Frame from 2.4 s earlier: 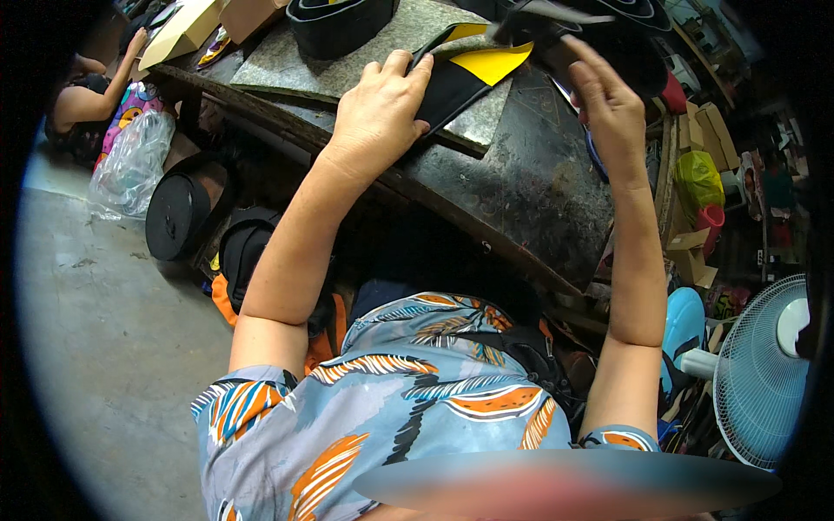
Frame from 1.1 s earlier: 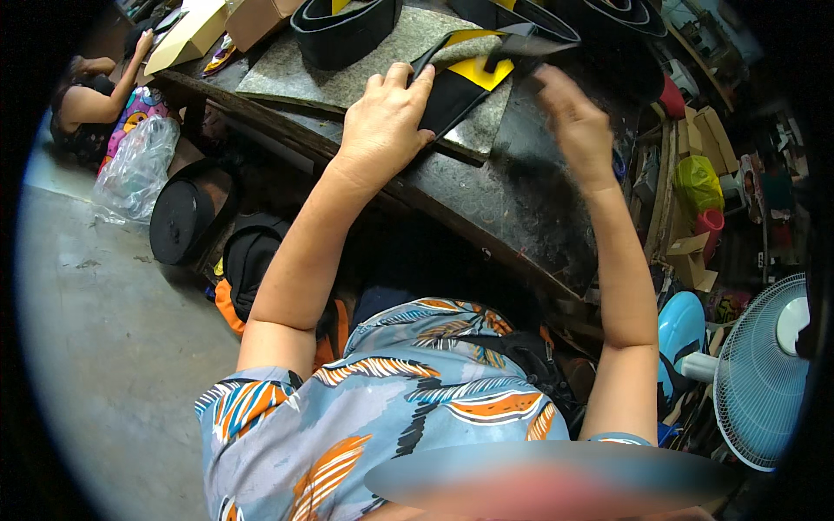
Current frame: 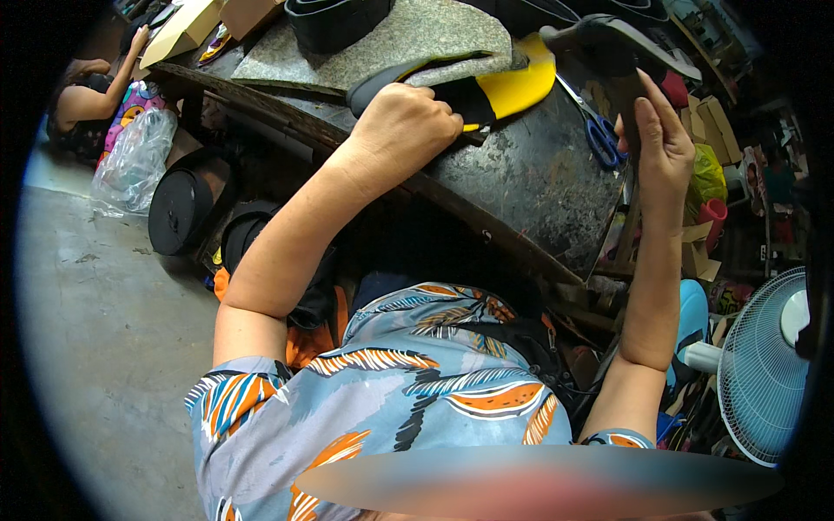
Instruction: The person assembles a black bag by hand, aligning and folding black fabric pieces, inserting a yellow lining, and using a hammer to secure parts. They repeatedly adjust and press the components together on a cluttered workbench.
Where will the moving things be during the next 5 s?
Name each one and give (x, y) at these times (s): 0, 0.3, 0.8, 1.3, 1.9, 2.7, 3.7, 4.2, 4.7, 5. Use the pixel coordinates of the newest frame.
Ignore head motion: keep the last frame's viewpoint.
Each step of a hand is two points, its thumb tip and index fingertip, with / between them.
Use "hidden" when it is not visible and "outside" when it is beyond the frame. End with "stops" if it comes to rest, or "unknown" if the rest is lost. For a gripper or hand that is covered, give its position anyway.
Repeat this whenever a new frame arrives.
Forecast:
claw hammer with wooden handle: (622, 81) (545, 62) (514, 81) (522, 96) (538, 96) (540, 152) stops
black fabric loop with yellow lining: (469, 89) (466, 86) (462, 77) (456, 78) (457, 77) (332, 19) (373, 18) (364, 26) stops
black fabric loop with yellow lining: (532, 10) (532, 10) (532, 10) (532, 10) (532, 10) (532, 10) (532, 10) (532, 10) (535, 7) (508, 44)
left hand: (436, 121)/(451, 115) (432, 114)/(451, 114) (427, 112)/(450, 111) (425, 111)/(443, 108) (426, 116)/(439, 114) (278, 16)/(290, 16) (384, 26)/outside (562, 64)/(559, 2) (531, 31)/(523, 18) (460, 111)/(465, 80)
right hand: (640, 106)/(634, 74) (555, 88)/(551, 65) (521, 88)/(521, 76) (546, 115)/(543, 91) (547, 124)/(545, 99) (551, 169)/(547, 132) (546, 169)/(548, 134) stops

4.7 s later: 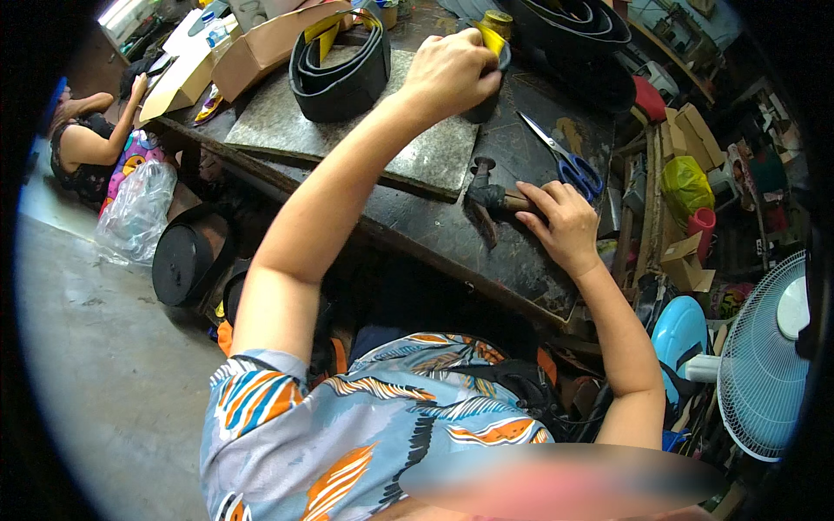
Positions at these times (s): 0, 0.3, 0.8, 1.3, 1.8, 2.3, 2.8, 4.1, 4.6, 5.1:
claw hammer with wooden handle: (512, 201) (512, 200) (516, 198) (479, 144) (480, 139) (426, 117) (489, 154) (594, 123) (485, 150) (493, 138)
black fabric loop with yellow lining: (485, 65) (454, 114) (426, 146) (411, 143) (405, 144) (402, 140) (409, 146) (430, 147) (409, 142) (419, 142)
left hand: (495, 81)/(487, 68) (432, 171)/(433, 142) (386, 177)/(390, 176) (361, 184)/(380, 177) (357, 188)/(378, 181) (364, 188)/(385, 179) (371, 198)/(380, 196) (426, 169)/(428, 166) (420, 178)/(420, 167) (413, 175)/(394, 162)
right hand: (520, 214)/(524, 185) (521, 213)/(524, 185) (524, 210)/(528, 184) (489, 147)/(489, 129) (494, 142)/(493, 123) (440, 122)/(440, 106) (500, 157)/(499, 145) (602, 146)/(602, 112) (491, 164)/(496, 140) (504, 148)/(504, 121)

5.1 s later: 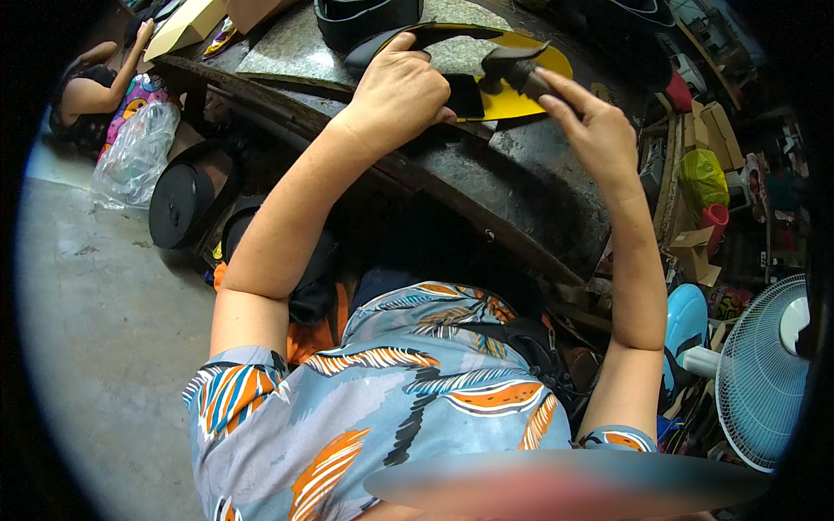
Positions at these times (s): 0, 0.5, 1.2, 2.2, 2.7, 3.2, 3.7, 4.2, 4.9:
claw hammer with wooden handle: (536, 86) (514, 75) (534, 56) (520, 119) (547, 161) stops
black fabric loop with yellow lining: (365, 23) (365, 23) (365, 23) (365, 23) (365, 23) (365, 23) (399, 14) outside (422, 32)
black fabric loop with yellow lining: (463, 74) (484, 71) (464, 71) (464, 64) (480, 42) (371, 26) (390, 28) (405, 16) (431, 44)
nested stack of black fabric loops: (366, 10) (366, 10) (366, 10) (366, 10) (366, 10) (366, 10) outside outside (421, 11)
left hand: (444, 113)/(424, 97) (445, 72)/(444, 54) (438, 97)/(435, 60) (441, 89)/(429, 85) (437, 31)/(438, 22) (307, 12)/(325, 13) (337, 18)/(345, 29) (365, 21)/(343, 6) (361, 18)/(350, 3)
right hand: (545, 98)/(546, 72) (516, 83)/(520, 68) (542, 83)/(541, 57) (530, 129)/(533, 93) (563, 176)/(561, 145) (560, 172)/(558, 141) (388, 99)/(401, 9) (440, 38)/(401, 5) (420, 45)/(431, 2)

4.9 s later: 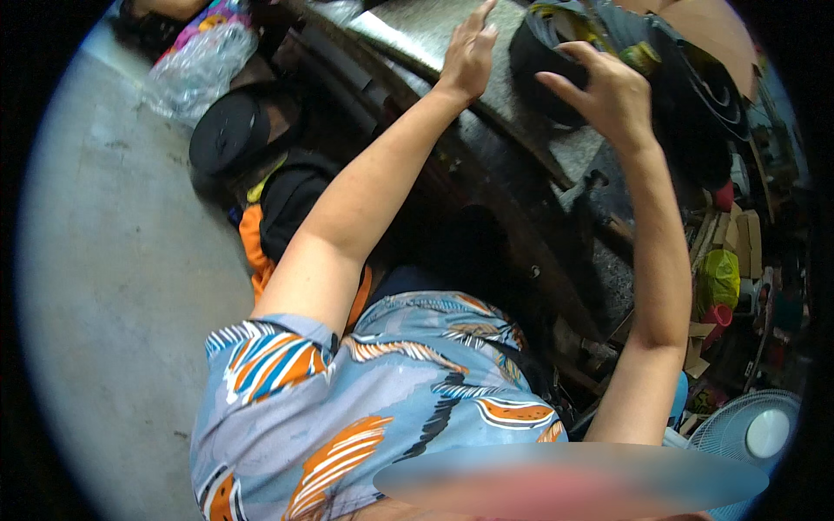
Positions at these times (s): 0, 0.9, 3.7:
black fabric loop with yellow lining: (554, 72) (572, 85) (699, 155)
black fabric loop with yellow lining: (551, 83) (556, 98) (692, 164)
nested stack of black fabric loops: (558, 52) (578, 69) (705, 146)
left hand: (491, 28)/(481, 8) (523, 46)/(515, 15) (651, 79)/outside
right hand: (541, 79)/(562, 44) (613, 96)/(609, 69) unknown

